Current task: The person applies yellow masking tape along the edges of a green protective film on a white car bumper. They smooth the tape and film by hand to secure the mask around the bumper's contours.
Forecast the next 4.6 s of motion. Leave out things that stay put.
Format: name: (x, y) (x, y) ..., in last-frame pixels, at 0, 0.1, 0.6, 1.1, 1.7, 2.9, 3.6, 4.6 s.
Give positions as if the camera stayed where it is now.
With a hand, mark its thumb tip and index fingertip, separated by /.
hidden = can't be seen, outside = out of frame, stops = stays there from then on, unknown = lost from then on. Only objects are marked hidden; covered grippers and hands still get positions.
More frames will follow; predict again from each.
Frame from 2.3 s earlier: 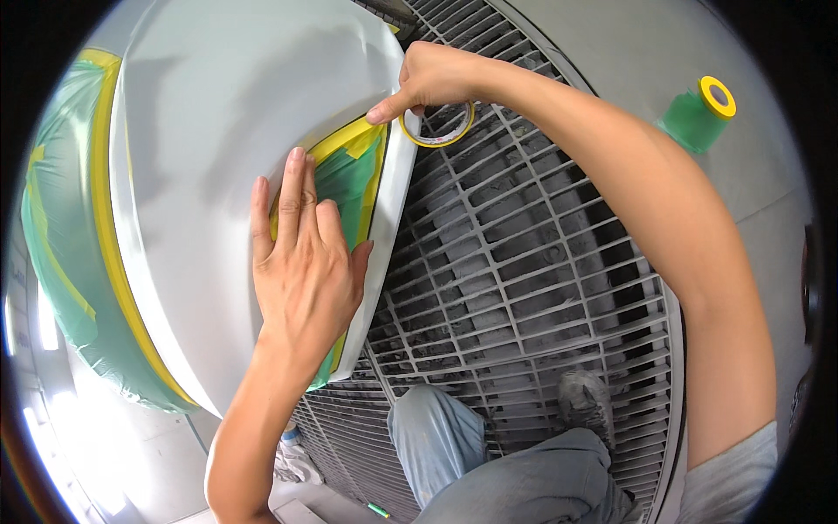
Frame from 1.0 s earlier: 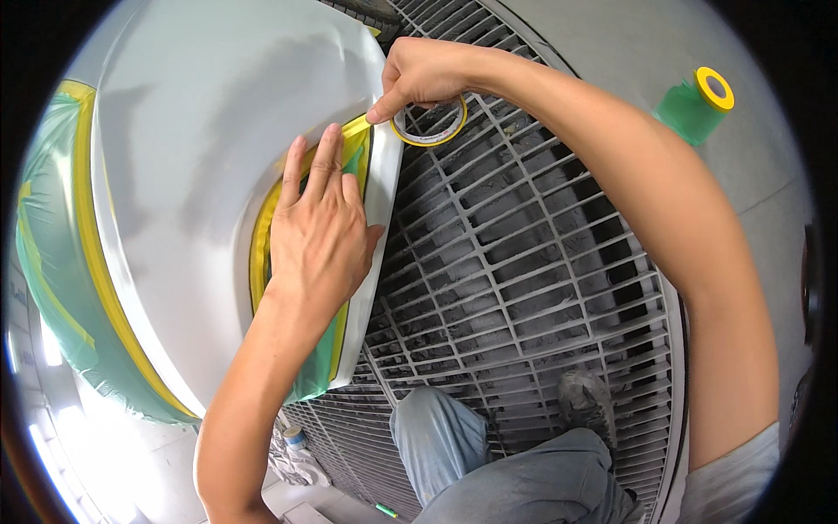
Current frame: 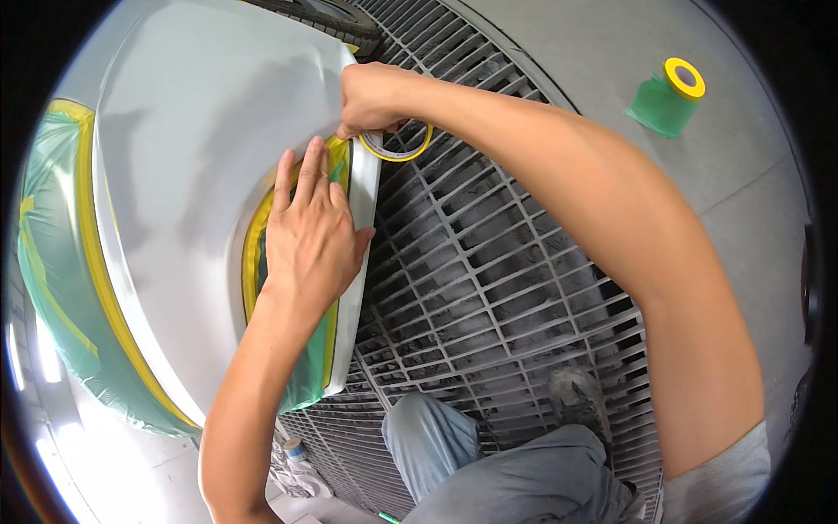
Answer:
yellow masking tape roll: (397, 135) (397, 136) (394, 141) (467, 178) (372, 374) (314, 386) (311, 384) (331, 406)
left hand: (360, 228)/(329, 189) (362, 224)/(330, 183) (371, 213)/(339, 163) (408, 217)/(383, 190) (360, 375)/(369, 368) (293, 371)/(296, 369) (296, 369)/(298, 367) (309, 385)/(306, 380)
right hand: (350, 138)/(367, 130) (349, 137)/(366, 129) (345, 130)/(363, 133) (460, 181)/(451, 163) (366, 387)/(359, 354) (349, 388)/(316, 389) (349, 390)/(318, 389) (341, 413)/(319, 399)

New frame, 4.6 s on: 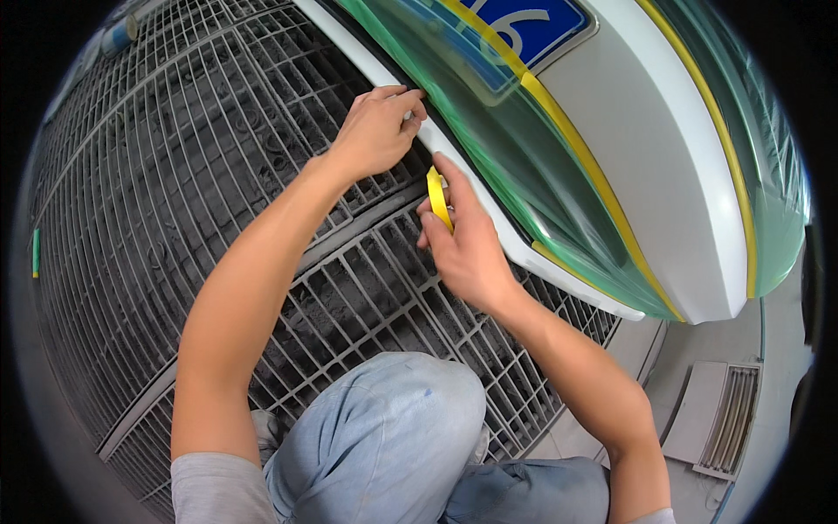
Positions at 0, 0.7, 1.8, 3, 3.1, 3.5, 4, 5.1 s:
yellow masking tape roll: (439, 200) (448, 221) (538, 272) (570, 284) (571, 282) (554, 307) (532, 335) (553, 333)
left hand: (417, 121)/(419, 114) (426, 127)/(414, 124) (427, 98)/(400, 84) (495, 267)/(522, 235) (495, 277)/(526, 250) (499, 273)/(542, 257) (532, 292)/(560, 280) (418, 97)/(412, 97)
right hand: (425, 220)/(436, 165) (431, 233)/(440, 194) (510, 294)/(526, 240) (558, 275)/(559, 282) (561, 269)/(561, 279) (561, 258)/(559, 268) (548, 319)/(542, 310) (550, 309)/(551, 315)

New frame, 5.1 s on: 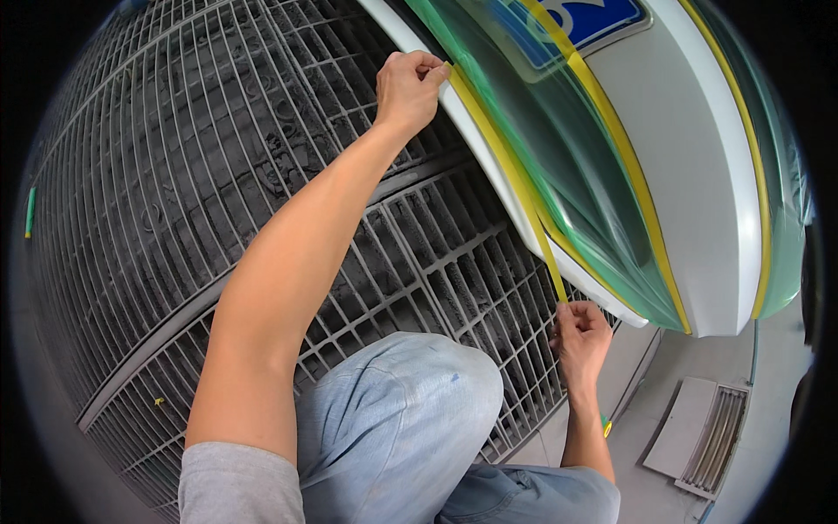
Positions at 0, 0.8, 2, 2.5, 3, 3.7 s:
yellow masking tape roll: (560, 330) (568, 329) (565, 326) (566, 322) (565, 320) (566, 308)
left hand: (446, 71)/(439, 71) (450, 67)/(440, 68) (457, 93)/(442, 64) (473, 109)/(440, 60) (487, 173)/(487, 127) (479, 252)/(529, 230)
right hand: (560, 305)/(560, 311) (571, 300)/(569, 309) (570, 292)/(568, 301) (569, 288)/(570, 298) (572, 284)/(573, 294) (577, 266)/(580, 276)

